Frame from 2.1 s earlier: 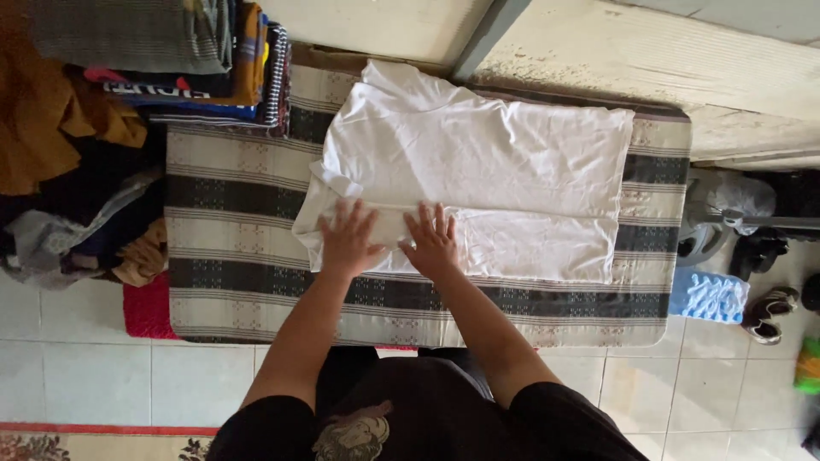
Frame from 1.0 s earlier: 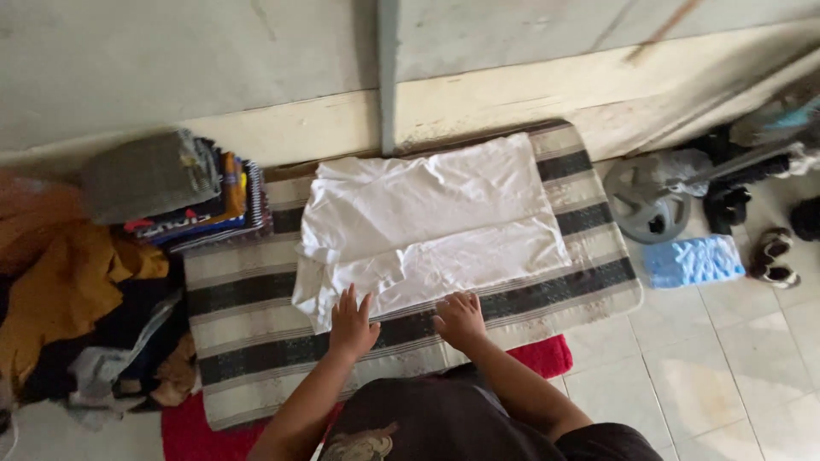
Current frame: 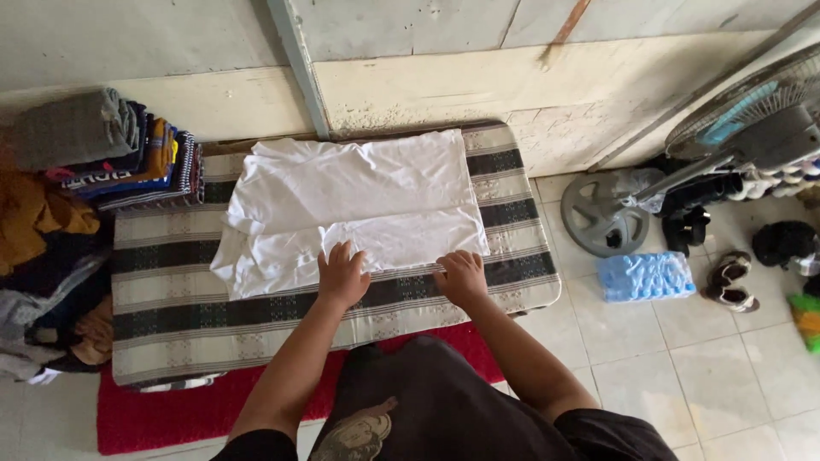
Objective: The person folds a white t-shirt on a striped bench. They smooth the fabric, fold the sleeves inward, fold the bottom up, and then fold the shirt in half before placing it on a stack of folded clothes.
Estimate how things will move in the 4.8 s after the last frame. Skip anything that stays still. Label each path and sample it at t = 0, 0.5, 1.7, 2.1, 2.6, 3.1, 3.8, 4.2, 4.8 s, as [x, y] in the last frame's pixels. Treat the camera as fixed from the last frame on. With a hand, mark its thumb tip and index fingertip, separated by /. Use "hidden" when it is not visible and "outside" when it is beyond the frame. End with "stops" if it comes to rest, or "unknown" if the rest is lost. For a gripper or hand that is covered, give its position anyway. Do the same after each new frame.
white t-shirt: [351, 210] [351, 210] [346, 210] [348, 209] [348, 215] [348, 228] stops
left hand: [368, 275]/[364, 254] [360, 243]/[356, 229] [348, 154]/[347, 154] [352, 153]/[350, 152] [350, 163]/[349, 161] [354, 217]/[359, 216] [366, 245]/[364, 241] [402, 219]/[394, 194] [398, 234]/[388, 213]
right hand: [432, 274]/[437, 262] [437, 254]/[442, 241] [447, 148]/[445, 138] [442, 139]/[444, 130] [460, 155]/[461, 154] [475, 208]/[474, 207] [481, 228]/[477, 220] [438, 212]/[444, 187] [440, 224]/[442, 201]

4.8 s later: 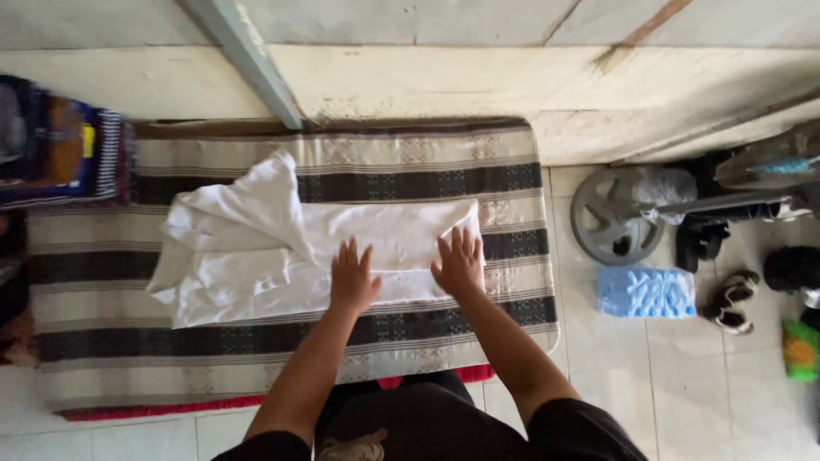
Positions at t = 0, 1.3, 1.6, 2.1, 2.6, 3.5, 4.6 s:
white t-shirt: [320, 251] [320, 251] [320, 251] [320, 251] [339, 249] [326, 251] [318, 257]
left hand: [381, 276]/[371, 246] [320, 433]/[316, 398] [295, 427]/[293, 393] [206, 356]/[202, 326] [150, 262]/[157, 250] [153, 233]/[154, 226] [217, 273]/[216, 260]
right hand: [433, 264]/[438, 236] [321, 437]/[322, 411] [296, 433]/[299, 410] [195, 365]/[199, 342] [191, 271]/[197, 250] [184, 245]/[186, 231] [233, 301]/[225, 275]

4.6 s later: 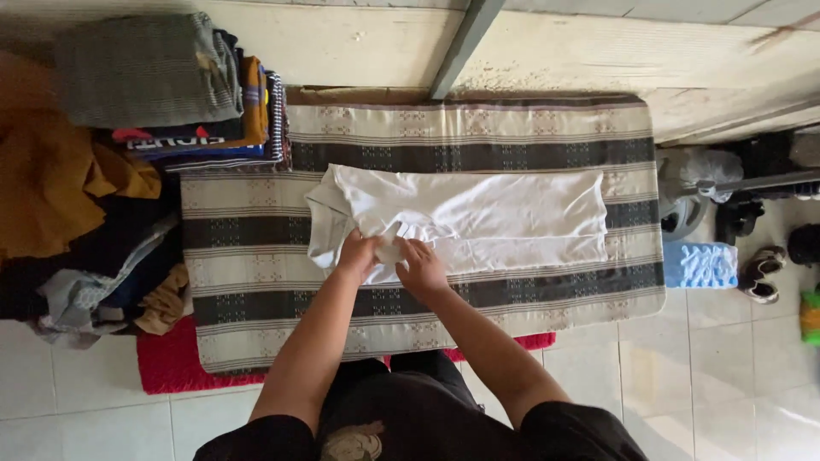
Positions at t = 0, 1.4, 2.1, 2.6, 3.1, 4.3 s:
left hand: [385, 236]/[374, 224] [392, 273]/[373, 263] [389, 281]/[371, 267] [442, 254]/[444, 252] [466, 285]/[468, 273] [522, 238]/[519, 243]
right hand: [399, 263]/[396, 238] [449, 258]/[448, 242] [463, 250]/[462, 233] [482, 257]/[482, 251] [525, 278]/[525, 269] [587, 243]/[586, 240]

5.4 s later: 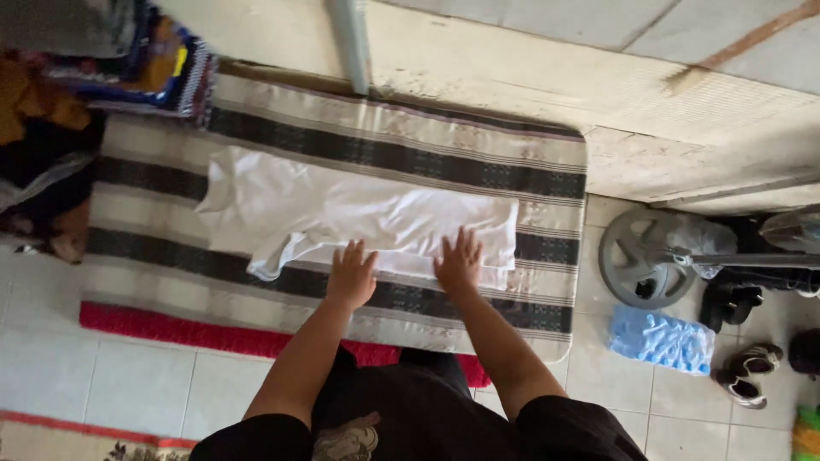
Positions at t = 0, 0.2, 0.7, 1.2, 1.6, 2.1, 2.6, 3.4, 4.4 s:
left hand: [374, 278]/[377, 252] [320, 284]/[308, 262] [262, 281]/[266, 277] [256, 275]/[269, 268] [253, 260]/[258, 227] [249, 202]/[255, 199] [277, 218]/[282, 208] [286, 244]/[296, 215] [464, 265]/[467, 251]
right hand: [434, 258]/[444, 237] [372, 292]/[378, 273] [287, 263]/[282, 254] [291, 280]/[293, 274] [294, 246]/[304, 246] [314, 234]/[322, 219] [296, 217]/[300, 206] [337, 250]/[360, 228] [491, 241]/[504, 243]

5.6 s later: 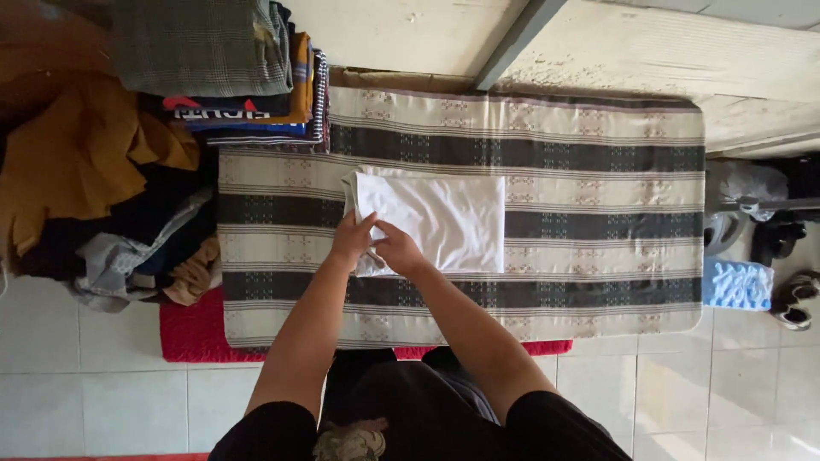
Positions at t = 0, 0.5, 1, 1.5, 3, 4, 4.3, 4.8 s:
white t-shirt: [427, 223] [428, 222] [428, 222] [424, 222] [388, 231] [360, 359] [291, 392] [217, 389]
left hand: [378, 211]/[372, 218] [403, 233]/[401, 208] [450, 255]/[434, 202] [481, 243]/[460, 204] [367, 246]/[351, 251] [320, 368]/[305, 343] [225, 395]/[233, 372] [139, 385]/[157, 361]
right hand: [378, 248]/[376, 220] [427, 241]/[431, 225] [452, 237]/[477, 205] [487, 228]/[500, 216] [378, 222]/[395, 193] [402, 339]/[403, 332] [332, 384]/[344, 359] [263, 383]/[281, 356]

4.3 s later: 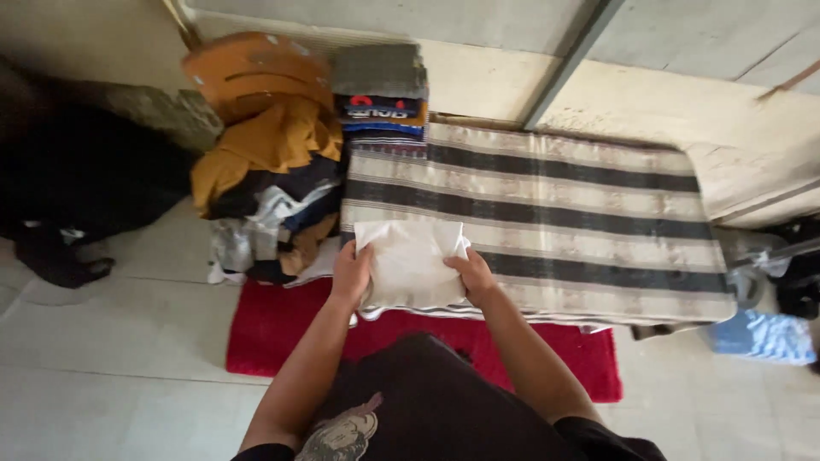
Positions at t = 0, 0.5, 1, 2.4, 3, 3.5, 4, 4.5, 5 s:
white t-shirt: [410, 264] [363, 248] [367, 168] [378, 61] [375, 70] stops
left hand: [373, 245]/[371, 244] [322, 227]/[325, 227] [331, 147]/[328, 150] [378, 57]/[382, 53] [382, 64]/[377, 54] [372, 75]/[366, 62] [364, 213]/[362, 198] [349, 256]/[347, 232] [344, 244]/[346, 223]
right hand: [440, 259]/[445, 253] [397, 243]/[405, 237] [390, 163]/[412, 168] [386, 64]/[390, 52] [386, 69]/[394, 61] [387, 84]/[397, 75] [384, 214]/[389, 206] [383, 271]/[391, 253] [382, 258]/[401, 233]

